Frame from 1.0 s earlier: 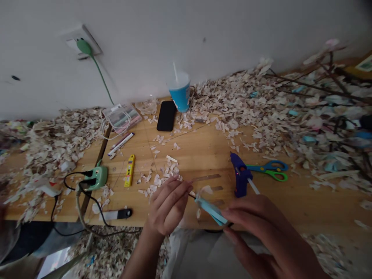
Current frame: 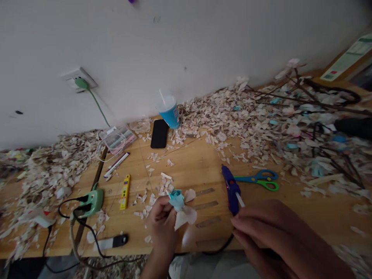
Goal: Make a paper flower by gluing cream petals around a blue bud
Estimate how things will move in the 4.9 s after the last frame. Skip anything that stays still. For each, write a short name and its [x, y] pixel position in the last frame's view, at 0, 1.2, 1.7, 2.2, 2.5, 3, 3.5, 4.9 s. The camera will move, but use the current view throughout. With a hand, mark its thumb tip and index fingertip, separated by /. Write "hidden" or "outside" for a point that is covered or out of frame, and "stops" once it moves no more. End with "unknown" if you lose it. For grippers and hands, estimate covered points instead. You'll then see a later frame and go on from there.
blue paper bud on a twig stem with cream petals: [177, 201] [199, 206] [197, 204] [205, 203] [203, 202] [203, 205] [201, 206] [192, 216]
left hand: [180, 202]/[177, 204] [195, 205]/[192, 208] [189, 205]/[189, 205] [192, 205]/[195, 205] [193, 205]/[195, 204] [196, 209]/[193, 207] [197, 211]/[193, 211] [198, 214]/[192, 216]
right hand: [240, 237]/[229, 226] [223, 231]/[207, 222] [230, 238]/[212, 225] [227, 243]/[210, 233] [222, 239]/[207, 228] [219, 240]/[205, 226] [217, 240]/[205, 231] [228, 241]/[218, 225]

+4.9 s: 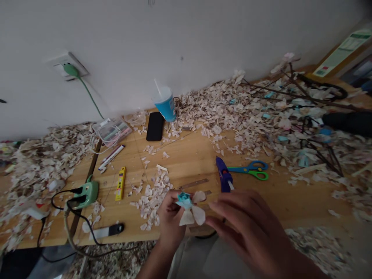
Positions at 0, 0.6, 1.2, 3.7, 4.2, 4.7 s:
blue paper bud on a twig stem with cream petals: [185, 202] [188, 233] [193, 234] hidden hidden [216, 174]
left hand: [192, 200]/[185, 203] [190, 220]/[189, 222] [195, 224]/[192, 222] unknown
right hand: [219, 222]/[209, 207] [196, 234]/[190, 196] [197, 230]/[187, 198] unknown

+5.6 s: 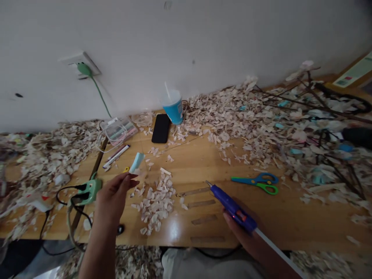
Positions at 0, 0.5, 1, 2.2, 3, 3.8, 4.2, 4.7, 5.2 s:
blue paper bud on a twig stem with cream petals: [136, 164] [127, 165] [204, 171] [212, 173] [213, 172] [213, 173] [213, 173] [205, 168] [153, 166]
purple hot glue gun: [234, 202] [237, 214] [242, 212] [235, 207] [233, 206] [234, 203] [233, 204] [238, 203] [236, 193]
left hand: [131, 176]/[132, 175] [133, 179]/[133, 176] [195, 182]/[199, 178] [203, 187]/[207, 183] [204, 186]/[206, 181] [203, 186]/[206, 182] [204, 186]/[206, 182] [197, 182]/[198, 179] [148, 181]/[147, 179]

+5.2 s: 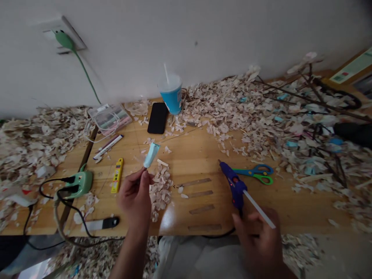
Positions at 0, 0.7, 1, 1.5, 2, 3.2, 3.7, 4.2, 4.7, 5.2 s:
blue paper bud on a twig stem with cream petals: [151, 157] [147, 164] [152, 163] [176, 166] [190, 167] [197, 176] [202, 181] stops
cream petal: [181, 189] [184, 191] [186, 191] [188, 190] [198, 187] [199, 192] [205, 200] [206, 203] [209, 204] [206, 203]
left hand: [146, 172]/[144, 170] [144, 178]/[146, 180] [147, 177]/[150, 178] [169, 177]/[171, 177] [183, 179]/[184, 182] [193, 191]/[190, 189] [198, 195]/[193, 190] stops
right hand: [234, 213]/[246, 217] [184, 194]/[180, 191] [192, 188]/[189, 186] [196, 193]/[188, 190] [204, 190]/[197, 188] [204, 202]/[197, 192] [205, 207]/[200, 198] [211, 213]/[202, 202] [216, 215]/[206, 206] [211, 212]/[203, 203]

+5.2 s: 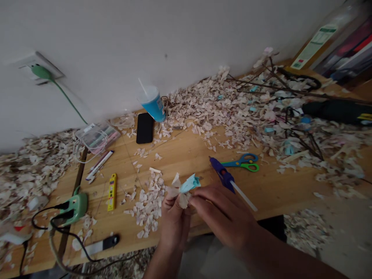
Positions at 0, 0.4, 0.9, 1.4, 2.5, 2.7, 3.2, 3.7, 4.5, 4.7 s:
blue paper bud on a twig stem with cream petals: [189, 184] [190, 183] [191, 183] [186, 182] [189, 182] [185, 177] [135, 176] [105, 187] [108, 182] [105, 183]
cream petal: [183, 201] [185, 198] [187, 196] [182, 196] [184, 194] [182, 192] [137, 190] hidden hidden hidden
left hand: [187, 196]/[183, 194] [189, 194]/[186, 189] [190, 194]/[186, 194] [184, 193]/[182, 192] [186, 191]/[183, 189] [181, 189]/[180, 188] [127, 191]/[123, 188] [102, 205]/[94, 202] [113, 197]/[112, 196] [111, 198]/[110, 197]
right hand: [197, 210]/[189, 202] [198, 207]/[189, 199] [198, 204]/[190, 197] [196, 206]/[188, 197] [199, 203]/[188, 194] [201, 206]/[193, 194] [200, 209]/[195, 206] [179, 218]/[176, 219] [165, 188]/[160, 185] [164, 200]/[161, 198]

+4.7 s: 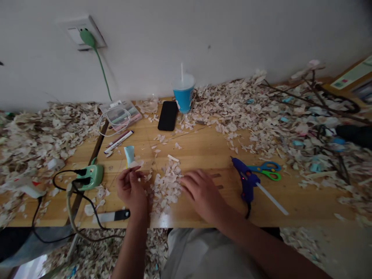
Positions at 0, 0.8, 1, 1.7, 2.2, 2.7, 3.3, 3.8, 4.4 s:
blue paper bud on a twig stem with cream petals: [130, 157] [132, 156] [176, 152] [202, 157] [212, 159] [212, 163] [215, 167] [219, 168] [222, 167]
cream petal: [180, 180] [194, 177] [210, 175] [239, 181] [220, 172] [225, 175] [224, 173] [227, 174] [228, 175]
left hand: [133, 172]/[131, 171] [138, 173]/[135, 172] [171, 173]/[168, 170] [195, 174]/[198, 174] [202, 175]/[202, 173] [200, 177]/[200, 176] [203, 177]/[200, 176] [206, 177]/[204, 177] [210, 177]/[209, 177]
right hand: [183, 186]/[180, 183] [195, 176]/[192, 177] [213, 173]/[209, 169] [243, 188]/[246, 183] [224, 177]/[220, 174] [226, 175]/[226, 175] [225, 172]/[223, 175] [229, 173]/[232, 177] [230, 182]/[232, 176]

